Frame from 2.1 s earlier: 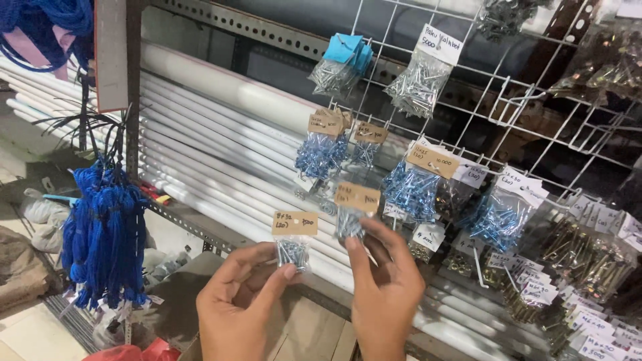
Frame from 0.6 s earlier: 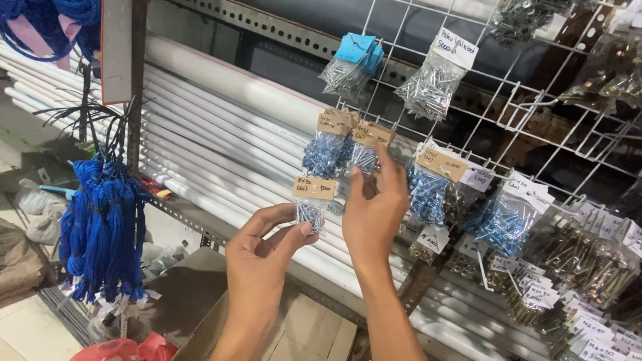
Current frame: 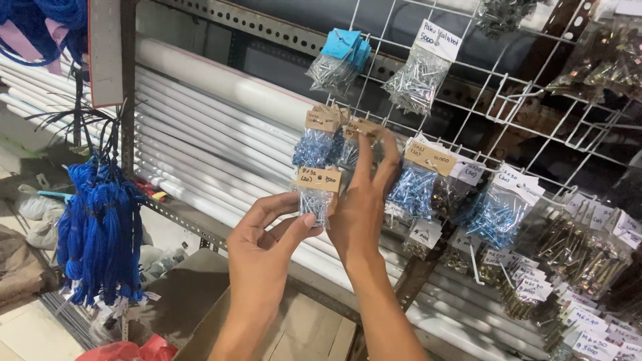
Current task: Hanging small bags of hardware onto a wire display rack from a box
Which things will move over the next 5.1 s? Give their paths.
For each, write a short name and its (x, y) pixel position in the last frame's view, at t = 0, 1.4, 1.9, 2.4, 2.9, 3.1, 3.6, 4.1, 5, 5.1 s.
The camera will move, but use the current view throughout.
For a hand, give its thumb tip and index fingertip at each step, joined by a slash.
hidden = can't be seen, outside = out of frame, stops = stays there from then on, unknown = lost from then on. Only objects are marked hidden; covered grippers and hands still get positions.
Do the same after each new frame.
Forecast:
screw bag with brown card label: (316, 194) (349, 148) (352, 146) (359, 144) (362, 139) (359, 144) (359, 144) hidden hidden hidden
left hand: (311, 215)/(302, 199) (338, 164)/(330, 129) (343, 162)/(335, 131) (352, 180)/(363, 149) (360, 172)/(369, 138) (359, 175)/(365, 143) (277, 286)/(279, 248) outside/(236, 320) outside outside
right hand: (326, 175)/(359, 134) (358, 194)/(364, 143) (358, 195)/(367, 139) (355, 223)/(367, 174) (351, 255)/(360, 207) (353, 250)/(365, 201) (337, 276)/(349, 241) (280, 340)/(289, 309) outside/(290, 360) outside

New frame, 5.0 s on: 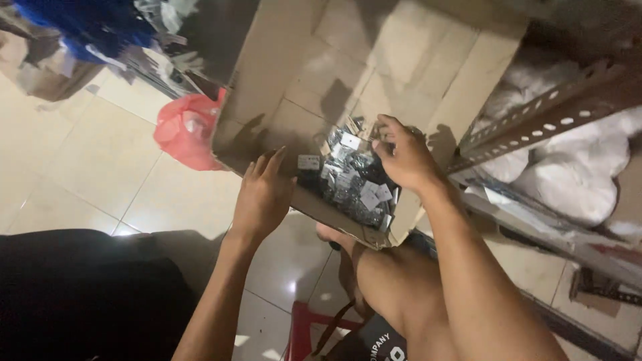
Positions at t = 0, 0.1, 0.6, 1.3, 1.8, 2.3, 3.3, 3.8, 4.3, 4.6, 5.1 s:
left hand: (294, 180)/(286, 150) (301, 180)/(297, 151) (290, 174)/(298, 152) (299, 178)/(301, 165) (347, 194)/(339, 169) (343, 201)/(344, 177) (299, 175)/(306, 159) (308, 175)/(313, 166) (308, 160)/(313, 155) (339, 148)/(340, 120) (356, 126)/(356, 118)
right hand: (377, 145)/(379, 117) (379, 147)/(380, 122) (383, 155)/(376, 136) (378, 161)/(369, 143) (373, 160)/(365, 146) (368, 161)/(359, 148) (373, 161)/(363, 148) (372, 159)/(364, 146) (373, 158)/(366, 144) (392, 146)/(385, 129) (390, 147)/(385, 131)

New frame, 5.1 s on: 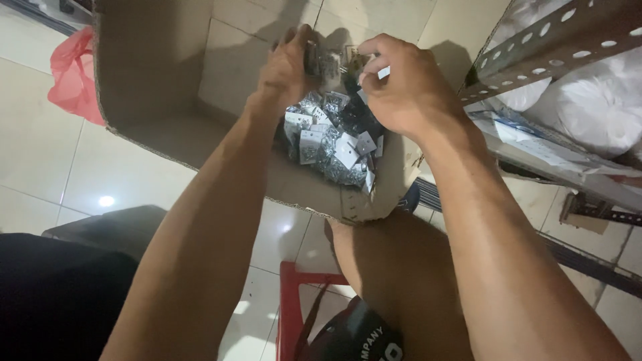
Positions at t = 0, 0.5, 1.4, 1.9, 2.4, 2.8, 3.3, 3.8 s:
screw bag with brown 8x32 label: hidden hidden hidden hidden hidden (320, 79) (242, 228) hidden
screw bag with brown Sekrup GRC label: hidden (280, 55) (344, 47) (382, 14) (371, 19) outside (548, 231) hidden
left hand: (320, 51)/(319, 39) (296, 56)/(298, 39) (339, 65)/(344, 42) (325, 70)/(345, 41) (323, 75)/(326, 68) (324, 87)/(329, 71) (246, 285)/(239, 207) unknown
right hand: (370, 80)/(360, 54) (369, 79)/(357, 57) (360, 65)/(361, 37) (375, 41)/(385, 19) (387, 8)/outside outside unknown

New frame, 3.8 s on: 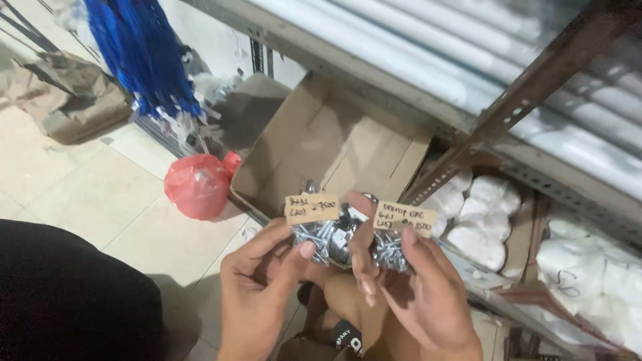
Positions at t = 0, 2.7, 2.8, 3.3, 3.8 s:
screw bag with brown 8x32 label: (314, 223) outside outside hidden hidden
screw bag with brown Sekrup GRC label: (398, 236) (553, 103) (556, 102) (584, 56) hidden
left hand: (309, 247)/(307, 225) outside outside unknown
right hand: (403, 226)/(352, 196) (518, 93)/(525, 86) (522, 90)/(529, 83) (594, 55)/(616, 39) unknown

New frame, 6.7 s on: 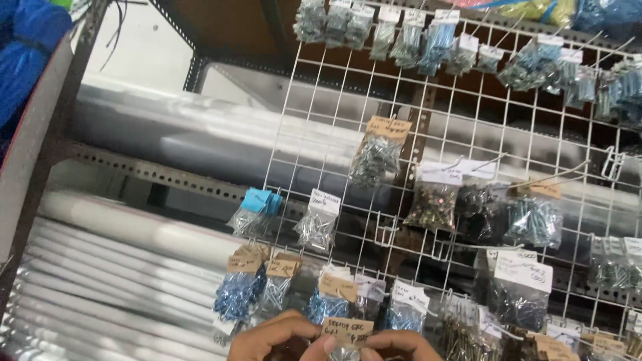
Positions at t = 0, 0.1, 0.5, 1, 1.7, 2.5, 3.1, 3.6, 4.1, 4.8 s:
screw bag with brown Sekrup GRC label: (346, 339) (351, 335) (394, 181) (389, 145) (383, 153) (378, 154) (379, 153) hidden hidden hidden
left hand: (337, 339)/(334, 342) (341, 331)/(342, 333) (384, 172)/(375, 164) (378, 134)/(382, 123) (370, 141)/(372, 133) (365, 127)/(361, 131) (330, 198)/(333, 170) outside outside outside

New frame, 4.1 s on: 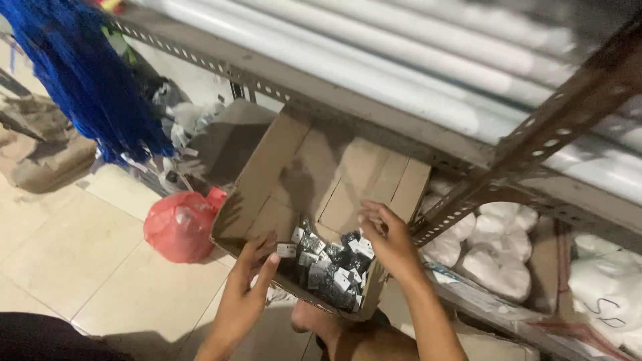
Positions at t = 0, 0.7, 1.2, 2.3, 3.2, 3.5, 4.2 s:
small screw bag with brown label: hidden hidden hidden (311, 236) (294, 214) (291, 233) (362, 196)
small screw bag with brown label: hidden hidden hidden (318, 228) (328, 222) (338, 237) (477, 232)
left hand: (276, 258)/(274, 237) (310, 234)/(320, 227) (299, 240)/(302, 242) (321, 243)/(321, 238) (297, 227)/(278, 210) (295, 243)/(272, 227) (388, 232)/(338, 178)
right hand: (358, 221)/(358, 206) (333, 246)/(332, 237) (335, 245)/(334, 237) (323, 230)/(323, 225) (332, 215)/(334, 208) (347, 231)/(348, 225) (520, 224)/(526, 229)

